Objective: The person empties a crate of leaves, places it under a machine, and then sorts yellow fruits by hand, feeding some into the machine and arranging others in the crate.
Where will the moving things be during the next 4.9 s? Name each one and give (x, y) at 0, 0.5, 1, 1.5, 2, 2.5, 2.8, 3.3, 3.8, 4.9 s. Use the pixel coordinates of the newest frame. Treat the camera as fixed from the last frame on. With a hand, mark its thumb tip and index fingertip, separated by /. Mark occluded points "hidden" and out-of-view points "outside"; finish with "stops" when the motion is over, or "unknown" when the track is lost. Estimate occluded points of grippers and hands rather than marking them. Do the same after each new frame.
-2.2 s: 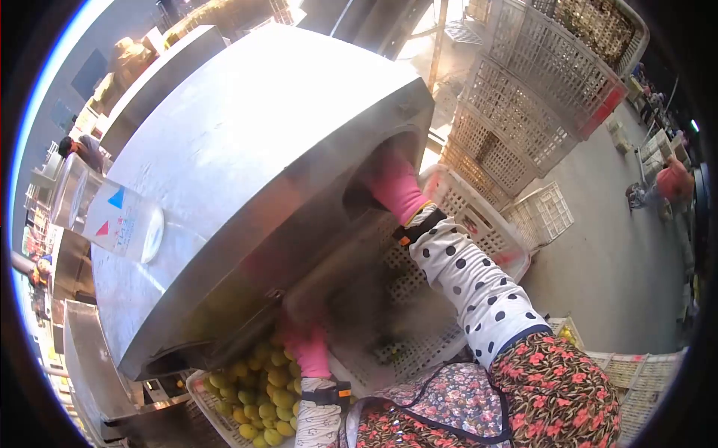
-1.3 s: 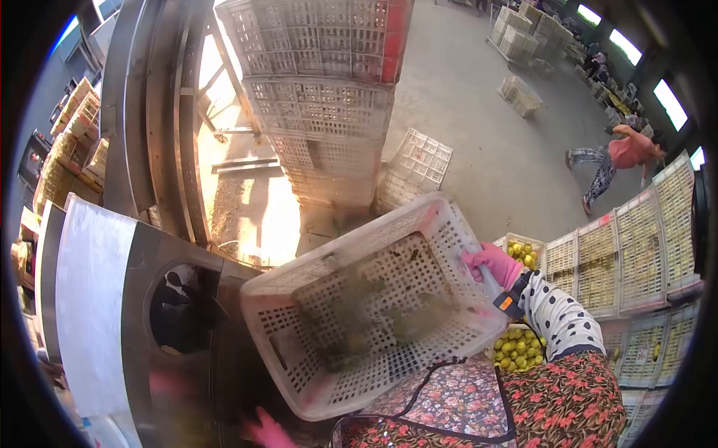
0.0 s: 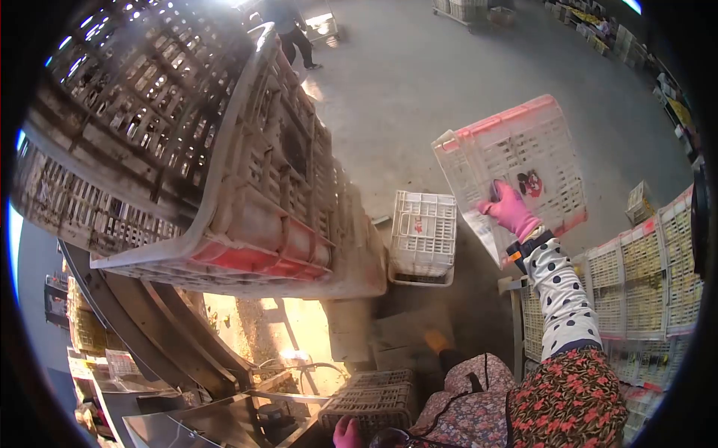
white plastic crate with red trim and leaf scraps: (513, 179) (420, 215) (446, 251) stops
left hand: (353, 422)/(347, 416) (360, 432)/(359, 420) (369, 429)/(363, 421) outside outside outside outside outside outside outside
right hand: (478, 206)/(485, 196) (415, 281)/(415, 269) (416, 319)/(414, 312) (430, 374)/(431, 364) (423, 434)/(422, 422) outside outside outside outside outside

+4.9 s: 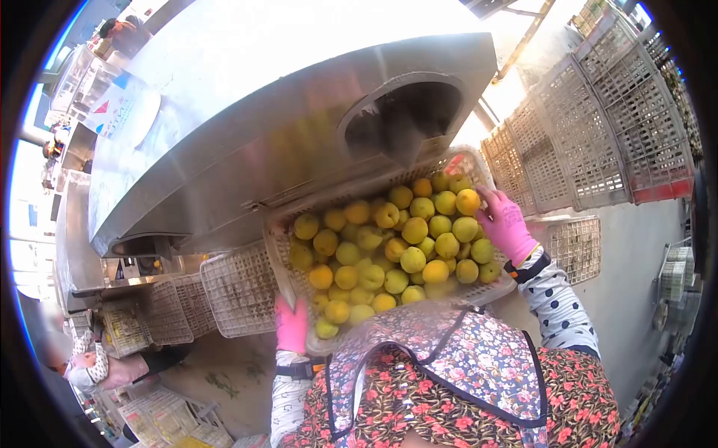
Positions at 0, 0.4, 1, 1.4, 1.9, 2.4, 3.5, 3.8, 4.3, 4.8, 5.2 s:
white plastic crate of yellow fruit: (387, 249) (386, 258) (381, 257) (367, 261) (375, 243) stops
yellow fruit: hidden (425, 247) (435, 230) (417, 157) (394, 115) hidden hidden hidden hidden hidden hidden
orange-yellow fruit: hidden hidden hidden hidden (392, 250) (382, 221) hidden hidden hidden hidden hidden
yellow-green fruit: hidden hidden hidden hidden hidden hidden (417, 207) (401, 152) hidden hidden hidden
pale yellow-green fruit: hidden hidden hidden hidden hidden hidden hidden hidden (411, 253) (418, 237) (402, 193)
yellow-green fruit: hidden hidden hidden hidden hidden hidden hidden hidden hidden (359, 278) (353, 242)
left hand: (300, 297)/(279, 291) (298, 296)/(281, 291) (299, 296)/(284, 290) (292, 280)/(267, 261) (358, 300)/(355, 267) (347, 298)/(360, 266) (342, 289)/(351, 269) (338, 292)/(350, 269) (340, 298)/(345, 274) (361, 294)/(359, 271) (344, 197)/(378, 202)
right hand: (479, 211)/(482, 185) (457, 211)/(467, 192) (429, 249)/(435, 215) (407, 175)/(422, 134) (384, 123)/(405, 99) (383, 240)/(383, 206) (416, 243)/(416, 216) (392, 164)/(417, 133) (408, 263)/(415, 230) (424, 249)/(419, 217) (389, 216)/(409, 167)

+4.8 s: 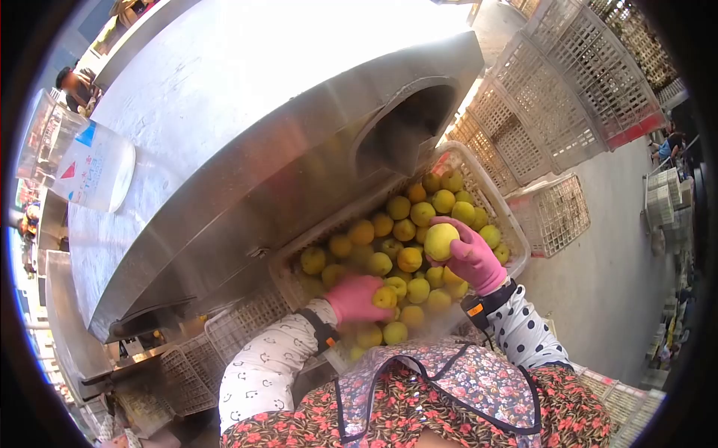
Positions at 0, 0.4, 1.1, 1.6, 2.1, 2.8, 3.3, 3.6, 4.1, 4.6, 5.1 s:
pale yellow-green fruit: (441, 241) (420, 202) hidden hidden hidden hidden hidden hidden hidden hidden hidden
golden yellow fruit: hidden (377, 217) (377, 206) (397, 153) hidden hidden hidden hidden hidden hidden hidden
yellow-green fruit: (385, 298) (384, 263) (378, 253) (374, 247) (366, 215) hidden hidden hidden hidden hidden hidden
orange-yellow fruit: hidden hidden (409, 257) (409, 257) (409, 257) (409, 257) (401, 241) (392, 150) hidden hidden hidden
yellow fruit: hidden hidden hidden hidden hidden hidden hidden hidden (456, 240) (415, 219) hidden
yellow-green fruit: hidden hidden hidden hidden hidden hidden hidden hidden (379, 255) (377, 219) (373, 207)
yellow fruit: hidden hidden hidden hidden hidden hidden hidden hidden (363, 285) (381, 261) (374, 256)
left hand: (393, 312)/(381, 291) (366, 220)/(396, 217) (360, 197)/(384, 196) (389, 237)/(375, 217) (378, 222)/(374, 207) (397, 311)/(403, 282) (381, 269)/(374, 259) (385, 270)/(381, 264) (375, 258)/(383, 259) (353, 212)/(392, 209) (347, 197)/(398, 222)
right hand: (453, 250)/(433, 221) (414, 228)/(420, 175) (384, 223)/(383, 171) (393, 164)/(406, 135) (386, 213)/(395, 162) (391, 128)/(411, 105) (402, 257)/(404, 225) (386, 166)/(407, 141) (457, 281)/(452, 262) (408, 242)/(422, 187) (380, 207)/(379, 161)

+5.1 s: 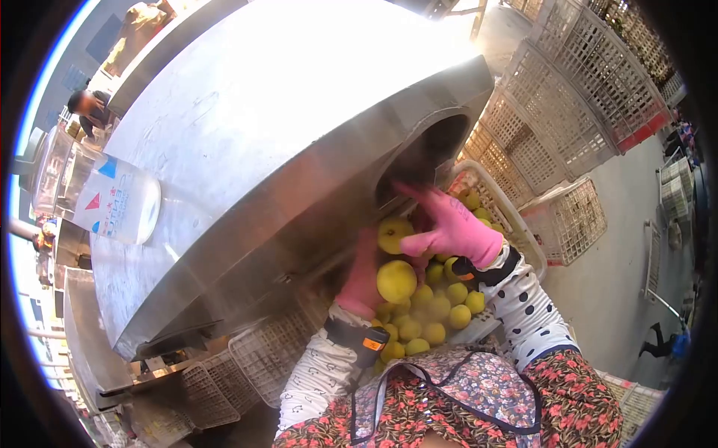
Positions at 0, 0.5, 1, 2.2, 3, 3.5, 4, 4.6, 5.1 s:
yellow fruit: (396, 281) (392, 238) (427, 190) hidden hidden hidden hidden hidden hidden
orange-yellow fruit: hidden hidden hidden (394, 268) (433, 219) (415, 177) hidden hidden hidden
yellow fruit: hidden hidden hidden (377, 292) (417, 259) (407, 257) (422, 228) hidden hidden
yellow fruit: hidden hidden hidden (356, 277) (389, 247) (379, 246) (373, 242) (400, 241) (422, 188)
left hand: (369, 227)/(418, 247) (413, 248)/(398, 230) (400, 243)/(391, 218) (386, 294)/(381, 273) (353, 244)/(410, 232) (356, 245)/(394, 232) (350, 246)/(386, 226) (369, 230)/(410, 226) (401, 246)/(397, 233)
right hand: (401, 235)/(398, 191) (402, 218)/(416, 164) (416, 208)/(435, 165) (397, 286)/(399, 252) (436, 208)/(433, 178) (393, 187)/(418, 162) (411, 248)/(421, 197) (398, 266)/(399, 211) (411, 201)/(431, 168)

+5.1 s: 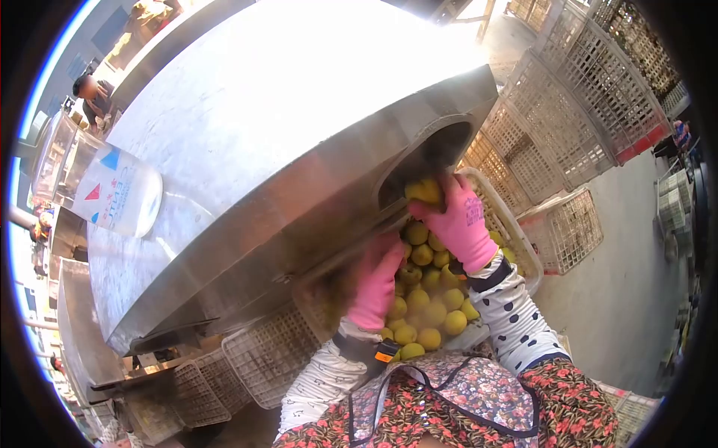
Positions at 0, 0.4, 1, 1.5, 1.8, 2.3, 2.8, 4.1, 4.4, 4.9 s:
yellow-green fruit: hidden hidden hidden hidden (438, 237) (419, 253) hidden hidden hidden hidden
yellow fruit: hidden hidden hidden hidden hidden (381, 260) (394, 246) (428, 207) hidden hidden
golden yellow fruit: hidden hidden hidden hidden hidden (394, 293) (400, 277) (401, 257) (394, 257) (407, 245)
left hand: (400, 250)/(397, 237) (370, 288)/(359, 269) (390, 291)/(381, 261) (382, 291)/(379, 268) (382, 293)/(379, 270) (358, 254)/(415, 257) (372, 240)/(403, 247) (406, 235)/(399, 216) (375, 250)/(387, 243) (412, 241)/(406, 226)
right hand: (411, 206)/(433, 174) (451, 213)/(457, 188) (450, 252)/(448, 207) (420, 163)/(421, 142) (436, 248)/(440, 229) (424, 283)/(425, 230) (396, 174)/(416, 138) (418, 227)/(436, 176) (396, 173)/(415, 137) (410, 268)/(410, 214)

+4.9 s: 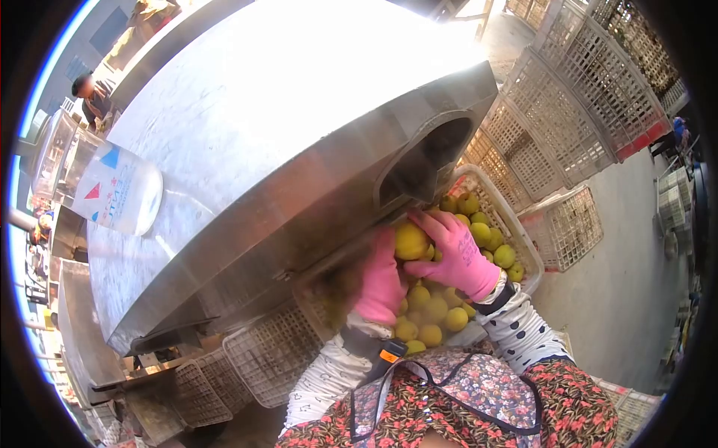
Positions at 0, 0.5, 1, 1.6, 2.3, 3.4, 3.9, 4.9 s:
yellow fruit: hidden hidden hidden hidden hidden (452, 202) (439, 193) hidden
yellow-green fruit: hidden hidden hidden hidden hidden (442, 294) (432, 283) (402, 249)
left hand: (415, 236)/(408, 222) (397, 270)/(393, 265) (403, 318)/(403, 288) (406, 256)/(425, 257) (438, 324)/(444, 300) (447, 307)/(445, 280) (435, 283)/(432, 271) (396, 238)/(402, 230)
right hand: (412, 264)/(413, 209) (397, 178)/(420, 152) (456, 268)/(449, 251) (421, 292)/(419, 251) (445, 207)/(451, 183) (452, 212)/(459, 188) (432, 207)/(445, 169) (404, 174)/(420, 138)

